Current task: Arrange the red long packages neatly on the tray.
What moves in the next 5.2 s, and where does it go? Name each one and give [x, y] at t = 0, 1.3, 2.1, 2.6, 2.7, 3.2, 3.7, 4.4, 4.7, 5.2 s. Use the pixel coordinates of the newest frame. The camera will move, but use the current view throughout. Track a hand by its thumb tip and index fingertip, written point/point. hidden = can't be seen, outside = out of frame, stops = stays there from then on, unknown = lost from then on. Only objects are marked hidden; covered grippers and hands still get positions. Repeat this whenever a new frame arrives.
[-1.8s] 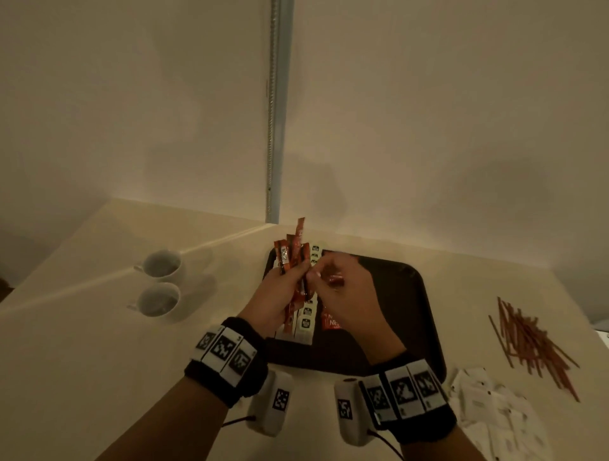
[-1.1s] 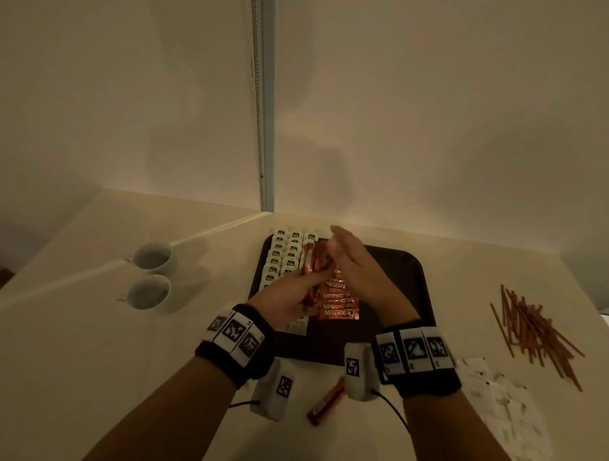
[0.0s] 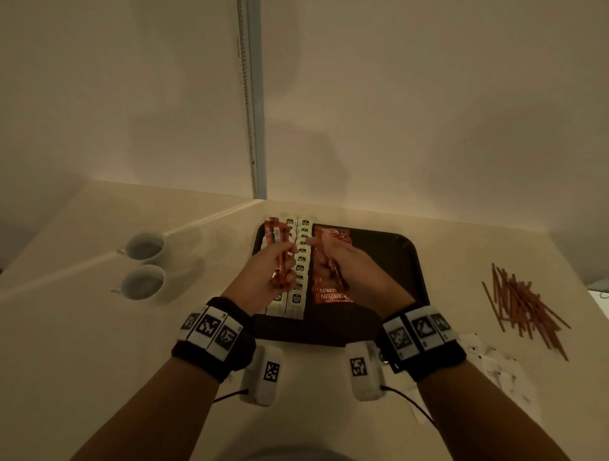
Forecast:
bunch of red Nescafe sachets: [280, 249] [286, 238] [274, 242] [262, 252] [262, 252] [271, 253] [274, 240] [278, 236] [273, 235] [273, 250]
red Nescafe sachet: [330, 264] [324, 246] [324, 267] [329, 305] [329, 304] [328, 302] [331, 293] stops
red Nescafe sachet: hidden hidden hidden hidden hidden hidden [307, 255] [318, 246] [315, 248] [317, 259]
left hand: [295, 242]/[300, 251] [314, 248]/[315, 242] [299, 248]/[298, 249] [271, 247]/[275, 250] [270, 246]/[277, 249] [282, 250]/[286, 252] [295, 250]/[291, 253] [310, 256]/[300, 252] [301, 254]/[286, 251] [301, 267]/[287, 266]
right hand: [321, 238]/[304, 242] [329, 234]/[334, 225] [346, 268]/[345, 261] [343, 307]/[344, 300] [342, 304]/[343, 297] [344, 299]/[347, 292] [319, 254]/[317, 254] [319, 256]/[325, 235] [325, 252]/[320, 245] [332, 251]/[328, 247]

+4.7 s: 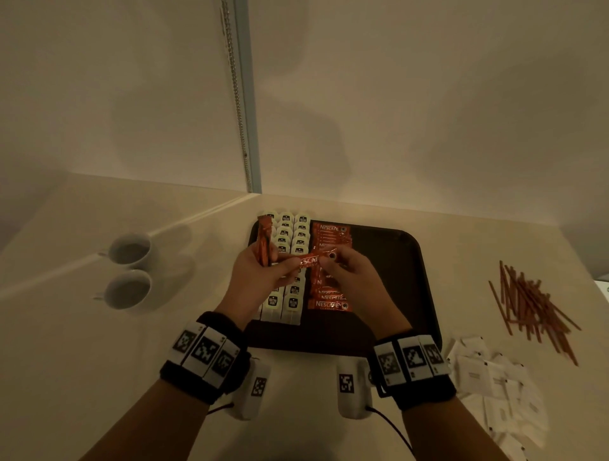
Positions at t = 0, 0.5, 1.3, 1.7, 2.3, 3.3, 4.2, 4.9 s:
bunch of red Nescafe sachets: [265, 241] [265, 257] [256, 258] [263, 256] [266, 248] [253, 243] [265, 252] [276, 254]
red Nescafe sachet: [310, 259] [313, 271] [327, 313] [326, 309] [331, 313] [331, 313] hidden hidden
red Nescafe sachet: hidden hidden hidden hidden [302, 268] [312, 279] [327, 316] [329, 319]
red Nescafe sachet: hidden hidden hidden hidden hidden hidden [286, 254] [308, 267]
left hand: [296, 261]/[279, 260] [296, 275]/[281, 275] [264, 262]/[266, 261] [269, 257]/[277, 257] [294, 270]/[282, 273] [279, 251]/[272, 259] [275, 263]/[284, 259] [297, 265]/[296, 271]
right hand: [323, 259]/[317, 252] [330, 259]/[325, 256] [341, 317]/[341, 311] [341, 309]/[345, 301] [317, 262]/[313, 255] [329, 283]/[327, 278] [340, 313]/[345, 307] [315, 255]/[317, 243]

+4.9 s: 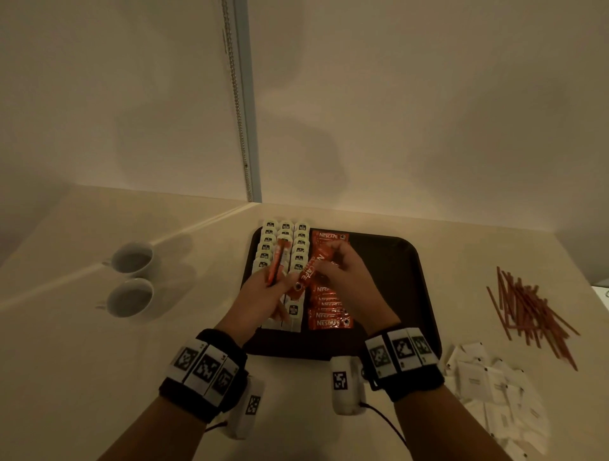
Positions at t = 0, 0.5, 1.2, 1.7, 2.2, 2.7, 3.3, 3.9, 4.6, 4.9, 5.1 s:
bunch of red Nescafe sachets: [277, 261] [262, 253] [267, 256] hidden hidden hidden hidden hidden hidden hidden hidden
red Nescafe sachet: [308, 273] [299, 272] [306, 279] [328, 336] [326, 329] [325, 333] [328, 341] [328, 341] [328, 341] [328, 341] hidden
red Nescafe sachet: hidden hidden hidden [254, 264] [271, 257] [288, 272] [308, 283] [282, 273] [303, 289] [330, 302] [328, 339]
left hand: [297, 272]/[296, 277] [288, 265]/[291, 267] [290, 273]/[295, 268] [251, 264]/[258, 271] [265, 271]/[268, 272] [281, 282]/[280, 271] [298, 284]/[299, 274] [283, 270]/[287, 262] [285, 286]/[290, 276] [262, 285]/[269, 278] [226, 297]/[238, 295]
right hand: [315, 261]/[316, 250] [308, 263]/[311, 253] [319, 273]/[316, 265] [344, 336]/[341, 332] [341, 325]/[344, 320] [337, 319]/[345, 314] [320, 261]/[325, 251] [299, 286]/[294, 273] [316, 285]/[312, 276] [345, 305]/[342, 299] [347, 338]/[342, 331]

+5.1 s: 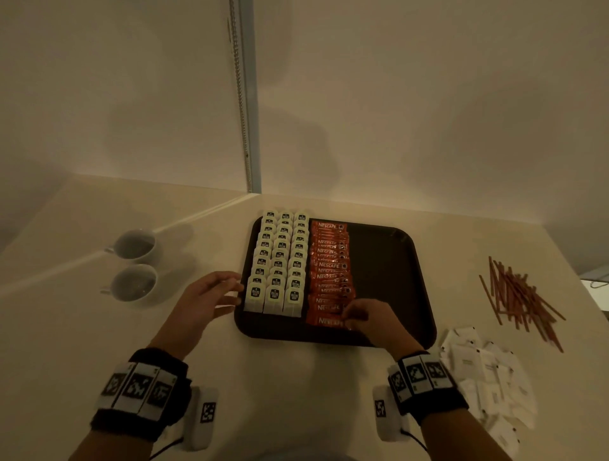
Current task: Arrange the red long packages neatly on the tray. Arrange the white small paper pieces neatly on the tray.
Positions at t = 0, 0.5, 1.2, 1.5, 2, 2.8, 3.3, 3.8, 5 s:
pile of white sugar packets: [488, 380] [488, 380] [488, 380] [488, 380] [488, 380] [488, 380] [488, 380] hidden [468, 395]
left hand: [231, 280]/[242, 278] [218, 284]/[230, 282] [330, 348]/[327, 297] [325, 339]/[322, 296] [321, 345]/[316, 302] [329, 349]/[320, 304] [291, 322]/[287, 303] unknown
right hand: [346, 322]/[342, 315] [339, 323]/[342, 318] [363, 302]/[361, 286] [360, 304]/[358, 286] [355, 302]/[353, 286] [347, 272]/[352, 263] [415, 326]/[436, 303] unknown

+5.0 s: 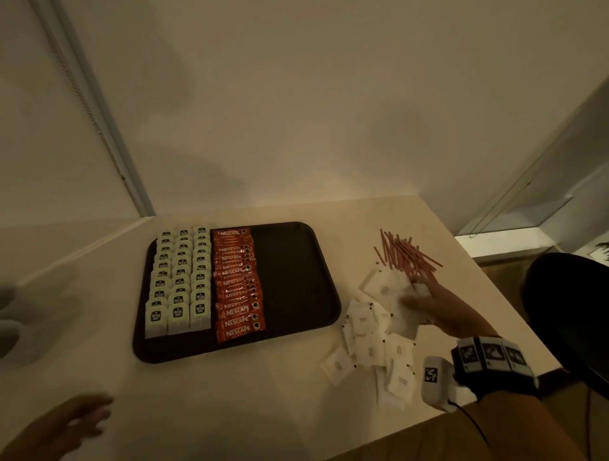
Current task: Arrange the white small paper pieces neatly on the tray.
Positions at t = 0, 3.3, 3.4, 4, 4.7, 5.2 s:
pile of white sugar packets: [373, 352] [317, 402] [300, 403] [248, 405] [247, 395] [247, 395]
handful of white sugar packets: hidden hidden hidden [11, 447] [22, 425] [29, 411]
white sugar packet: hidden [381, 388] [381, 388] [381, 388] [371, 393] [261, 374]

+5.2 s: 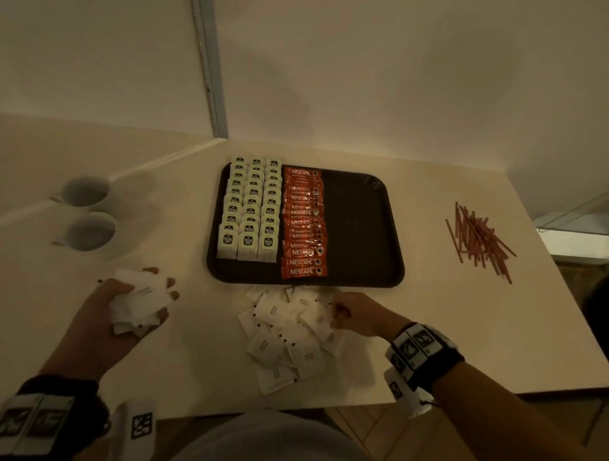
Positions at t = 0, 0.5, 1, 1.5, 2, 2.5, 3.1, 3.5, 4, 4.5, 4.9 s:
handful of white sugar packets: [139, 300] [262, 194] [256, 165] [279, 184] [264, 184] [245, 183] [254, 177] [264, 179] [266, 181] [254, 185] [258, 183]
white sugar packet: hidden [283, 183] [293, 175] [316, 173] [343, 176] [334, 177] [334, 167] stops
white sugar packet: hidden hidden hidden hidden hidden [250, 174] [264, 162] [297, 168] [330, 165] [352, 180] [350, 180]
left hand: [137, 280]/[161, 265] [270, 183]/[276, 172] [278, 153]/[279, 144] [310, 186]/[299, 171] [266, 174]/[279, 164] [246, 177]/[241, 165] [266, 168]/[261, 157] [282, 172]/[282, 165] [267, 172]/[275, 163] [253, 171]/[263, 169] [260, 175]/[263, 167]
right hand: [330, 324]/[332, 318] [305, 165]/[295, 166] [306, 179]/[305, 162] [316, 159]/[321, 145] [348, 184]/[343, 176] [341, 179]/[346, 178] [329, 142]/[326, 152] [294, 163]/[296, 149] [337, 170]/[334, 165] [359, 181]/[364, 179] [358, 180]/[364, 181]

